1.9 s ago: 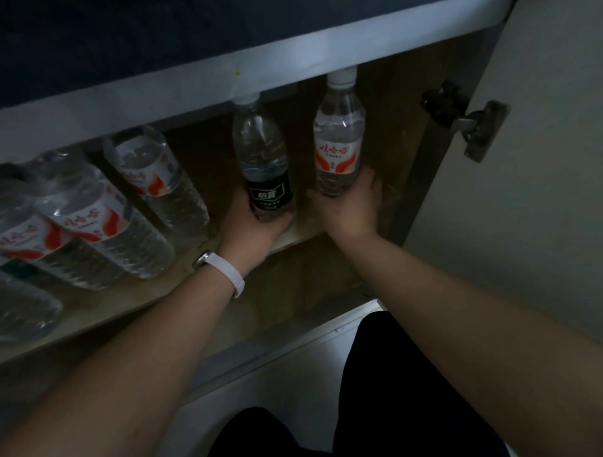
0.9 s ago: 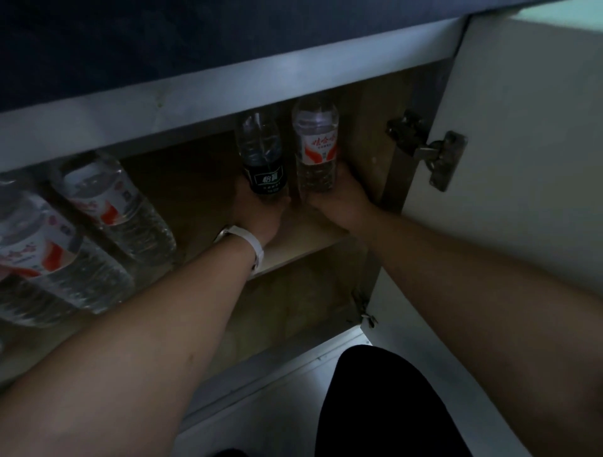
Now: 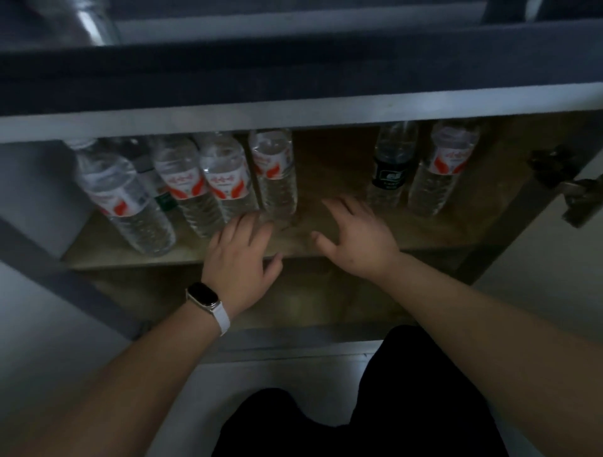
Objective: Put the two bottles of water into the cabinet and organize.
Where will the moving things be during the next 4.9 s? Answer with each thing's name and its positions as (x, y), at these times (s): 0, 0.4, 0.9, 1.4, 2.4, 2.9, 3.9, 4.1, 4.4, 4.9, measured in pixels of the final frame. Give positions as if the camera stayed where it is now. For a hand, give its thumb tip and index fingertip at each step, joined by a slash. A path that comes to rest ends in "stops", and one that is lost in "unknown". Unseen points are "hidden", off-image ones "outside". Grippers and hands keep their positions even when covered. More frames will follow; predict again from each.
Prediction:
red-label water bottle: (274, 172) (274, 172) (274, 168) (319, 169) (340, 166) (348, 164) stops
red-label water bottle: (229, 184) (229, 184) (233, 184) (242, 184) (297, 164) stops
red-label water bottle: (187, 187) (187, 187) (187, 187) (187, 187) (187, 187) (187, 187) (188, 182) (191, 179) stops
left hand: (277, 255)/(266, 226) (254, 231)/(222, 197) (259, 209)/(214, 189) (260, 210)/(222, 192) (315, 182)/(281, 166) (317, 185)/(283, 168) (215, 207)/(173, 190) (218, 196)/(177, 186) (217, 198)/(182, 186) (216, 196)/(187, 185)
right hand: (312, 230)/(324, 194) (263, 206)/(283, 172) (255, 194)/(275, 170) (297, 198)/(320, 168) (317, 197)/(341, 173) (323, 196)/(348, 166) (255, 210)/(271, 177) (229, 194)/(252, 163) (215, 188)/(245, 159) (215, 178)/(236, 168)

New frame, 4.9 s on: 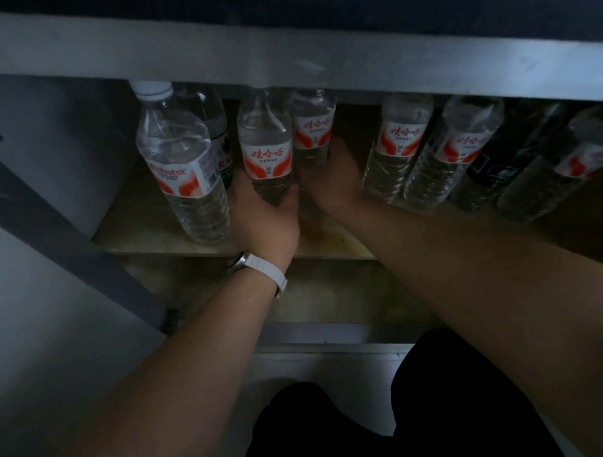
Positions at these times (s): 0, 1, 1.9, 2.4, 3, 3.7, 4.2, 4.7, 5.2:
red-label water bottle: (267, 153) (281, 134) (283, 142) stops
red-label water bottle: (313, 134) (341, 136) (339, 142) stops
red-label water bottle: (183, 170) (183, 170) (184, 170) (181, 166) (134, 151) (139, 145) (158, 128) (159, 129) (168, 145)
green-and-white-label water bottle: (215, 141) (215, 141) (215, 141) (215, 141) (209, 145) (212, 143) (230, 137) (227, 139) (229, 149)
left hand: (294, 179)/(255, 161) (306, 161)/(269, 140) (235, 222)/(206, 205) (221, 190)/(175, 182) (170, 170)/(129, 165) (181, 180)/(123, 161) (193, 160)/(147, 138) (197, 166)/(153, 138) (231, 244)/(209, 211)
right hand: (289, 155)/(309, 145) (320, 161)/(342, 149) (295, 196)/(317, 161) (234, 204)/(253, 163) (204, 185)/(232, 147) (203, 194)/(231, 160) (217, 180)/(247, 154) (212, 181)/(242, 157) (248, 229)/(255, 199)

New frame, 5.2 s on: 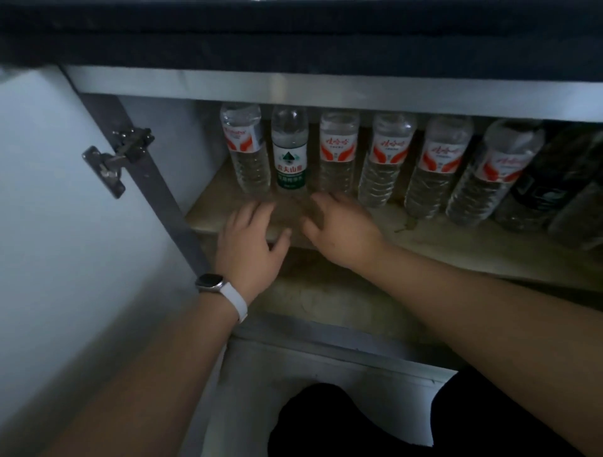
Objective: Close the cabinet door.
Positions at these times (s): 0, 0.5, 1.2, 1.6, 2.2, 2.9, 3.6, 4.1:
pale green cabinet door: (80, 254) (80, 254) (80, 254) (80, 254) (85, 336) (162, 290) (219, 257) (234, 234)
left hand: (286, 230)/(272, 203) (342, 281)/(333, 245) unknown
right hand: (300, 219)/(309, 197) (376, 272)/(384, 254) unknown

